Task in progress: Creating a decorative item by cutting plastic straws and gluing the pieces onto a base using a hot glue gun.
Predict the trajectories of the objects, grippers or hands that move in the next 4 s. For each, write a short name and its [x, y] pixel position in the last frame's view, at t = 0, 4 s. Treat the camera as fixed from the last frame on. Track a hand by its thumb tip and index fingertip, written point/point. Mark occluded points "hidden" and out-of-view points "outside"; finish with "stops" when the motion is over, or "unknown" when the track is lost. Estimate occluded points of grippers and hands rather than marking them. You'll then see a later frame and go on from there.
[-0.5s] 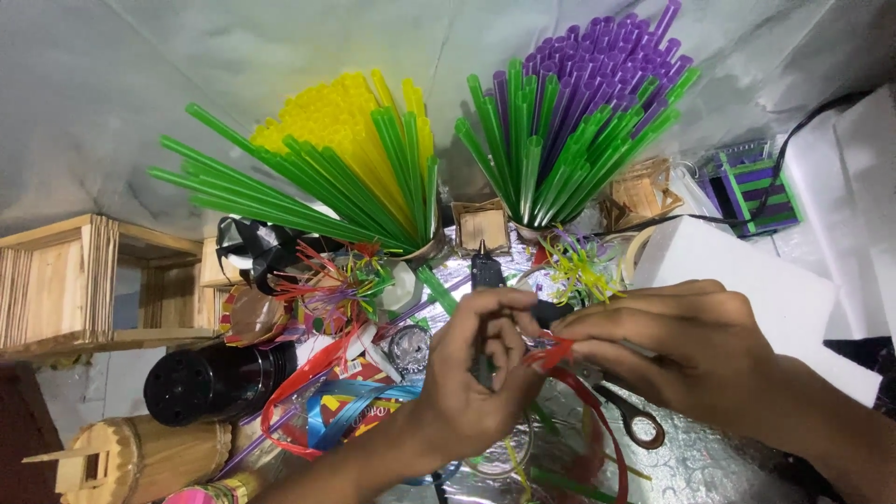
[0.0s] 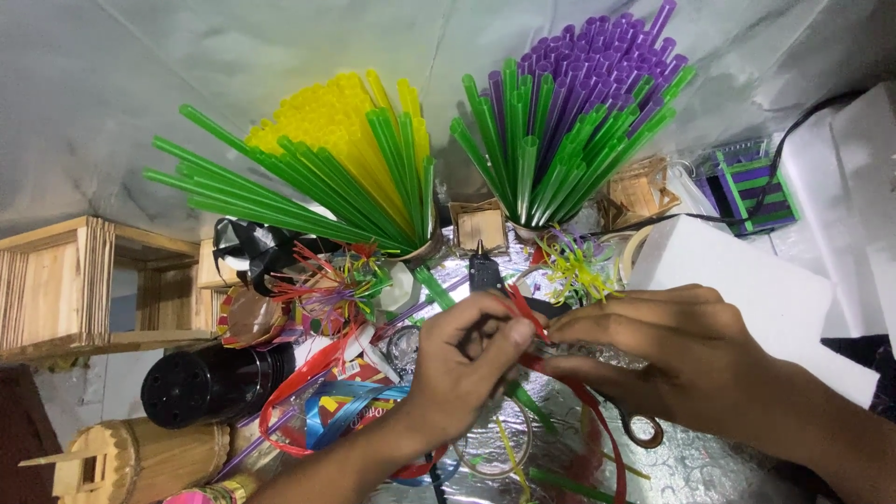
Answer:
left hand: [527, 329]/[529, 332] [581, 502]/[595, 480]
right hand: [548, 379]/[558, 337] [423, 407]/[404, 394]

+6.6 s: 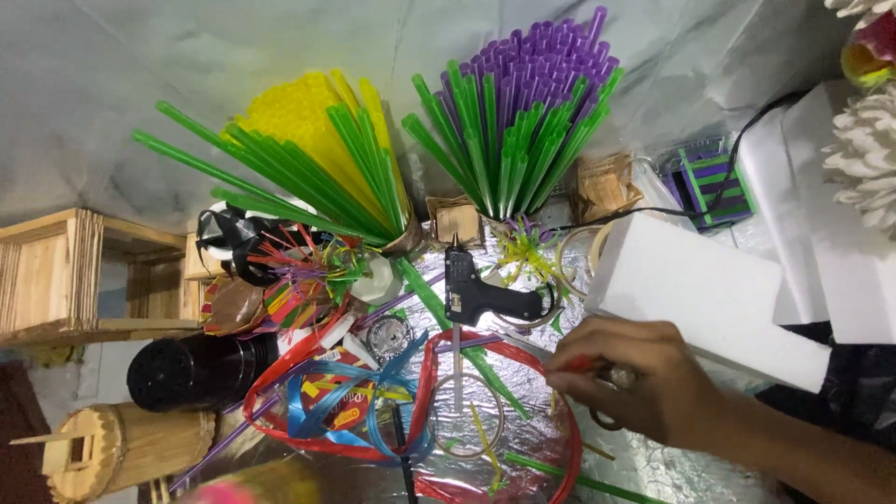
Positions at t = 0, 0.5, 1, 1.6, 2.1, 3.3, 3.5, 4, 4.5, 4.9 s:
round pink-topped container: [259, 489] [532, 373] [526, 385] [518, 379] stops
white foam block: [700, 297] [700, 297] [700, 297] [700, 297] [700, 297] [700, 297] [700, 297] [700, 297] [678, 283] [670, 266]
left hand: [288, 472]/[267, 468] [536, 422]/[530, 371] [536, 439]/[517, 396] [519, 400]/[513, 385] [511, 395]/[506, 390] [383, 430]/[394, 419] [359, 419]/[358, 418] [320, 403]/[329, 373] [331, 396]/[324, 368] [324, 394]/[314, 364]
right hand: [551, 390]/[548, 374] [560, 382]/[559, 360] [553, 389]/[547, 378] [526, 399]/[523, 392] [537, 444]/[525, 395] [534, 417]/[516, 376] [536, 417]/[515, 370] [554, 428]/[544, 374] [627, 360]/[627, 288] [660, 330]/[664, 254]

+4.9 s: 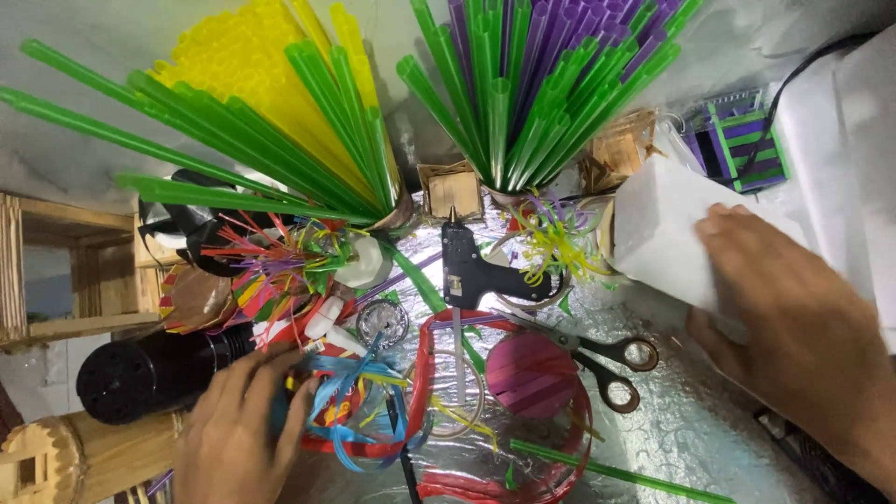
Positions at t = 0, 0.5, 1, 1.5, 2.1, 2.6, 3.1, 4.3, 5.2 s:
round pink-topped container: [529, 374] [529, 374] [538, 392] [529, 404] stops
white foam block: [700, 238] [736, 247] [672, 289] [692, 286] [683, 276] stops
black-handled scissors: [581, 350] [581, 350] [581, 350] [581, 350] [582, 357] [583, 348] [592, 345] hidden [723, 271]
blue ribbon roll with red label: [340, 396] [325, 389] [321, 402] [321, 402] [318, 401] [333, 397] [327, 395] stops
left hand: [310, 389]/[298, 355] [410, 448]/[419, 414] [541, 425]/[545, 396] [500, 469]/[468, 412] [416, 390]/[406, 369] [372, 388]/[370, 361] [377, 396]/[374, 337] [308, 442]/[297, 421] [453, 488]/[461, 478]
right hand: [691, 313]/[703, 227] [740, 343]/[789, 235] [639, 361]/[634, 312] [625, 352]/[625, 302] [618, 476]/[602, 417] [618, 416]/[615, 393] [627, 409]/[605, 359] unknown

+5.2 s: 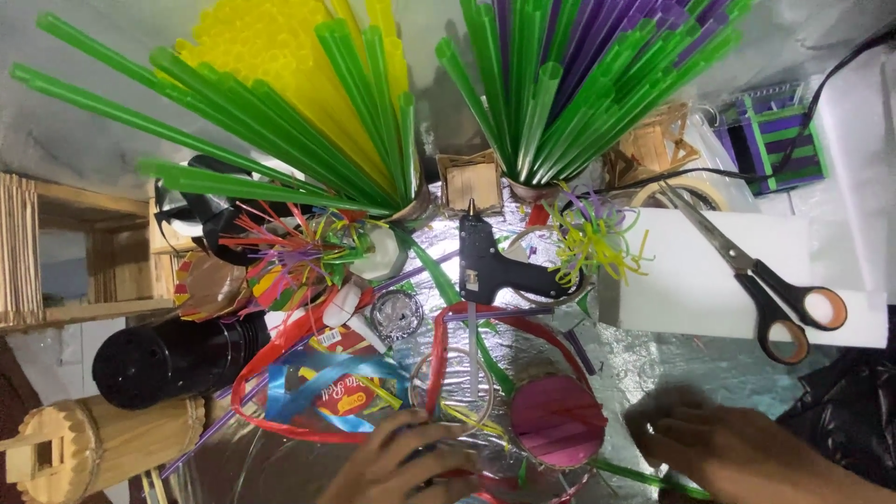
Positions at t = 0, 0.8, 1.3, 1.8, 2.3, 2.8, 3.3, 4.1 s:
black-handled scissors: [753, 273] [753, 273] [753, 273] [753, 273] [750, 281] [749, 279] [750, 278] [765, 311]
blue ribbon roll with red label: [333, 384] [324, 384] [320, 379] [343, 390] [344, 386] [308, 428] [218, 398] [325, 390]
long red ribbon: [438, 361] [401, 348] [383, 346] [435, 351] stops
single green straw: [637, 476] [631, 395] [641, 391] [650, 381] stops
left hand: [468, 487]/[475, 477] [416, 419]/[425, 411] [353, 435]/[367, 423] [341, 402]/[341, 368] [361, 404]/[334, 344] [326, 459]/[291, 380] [277, 430]/[192, 361] [363, 433]/[330, 361]
right hand: [672, 482]/[649, 459] [683, 401]/[655, 374] [698, 416]/[661, 392] [743, 327]/[760, 284] [751, 310]/[755, 278] [751, 307]/[753, 270] [750, 307]/[753, 270] [789, 352]/[778, 278]

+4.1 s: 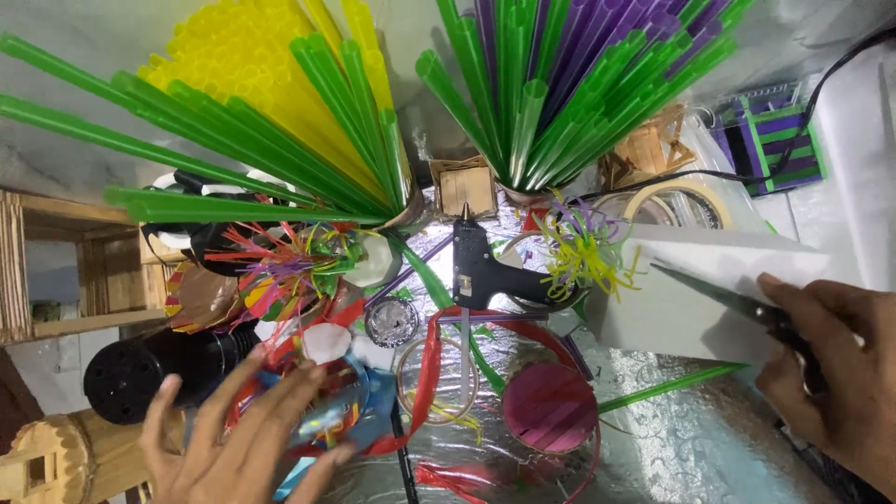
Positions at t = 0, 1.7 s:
white foam block: [725, 297] [762, 361]
black-handled scissors: [763, 314] [833, 355]
left hand: [355, 445]/[321, 372] [536, 399]/[545, 391]
right hand: [787, 356]/[776, 281] [774, 470]/[817, 323]

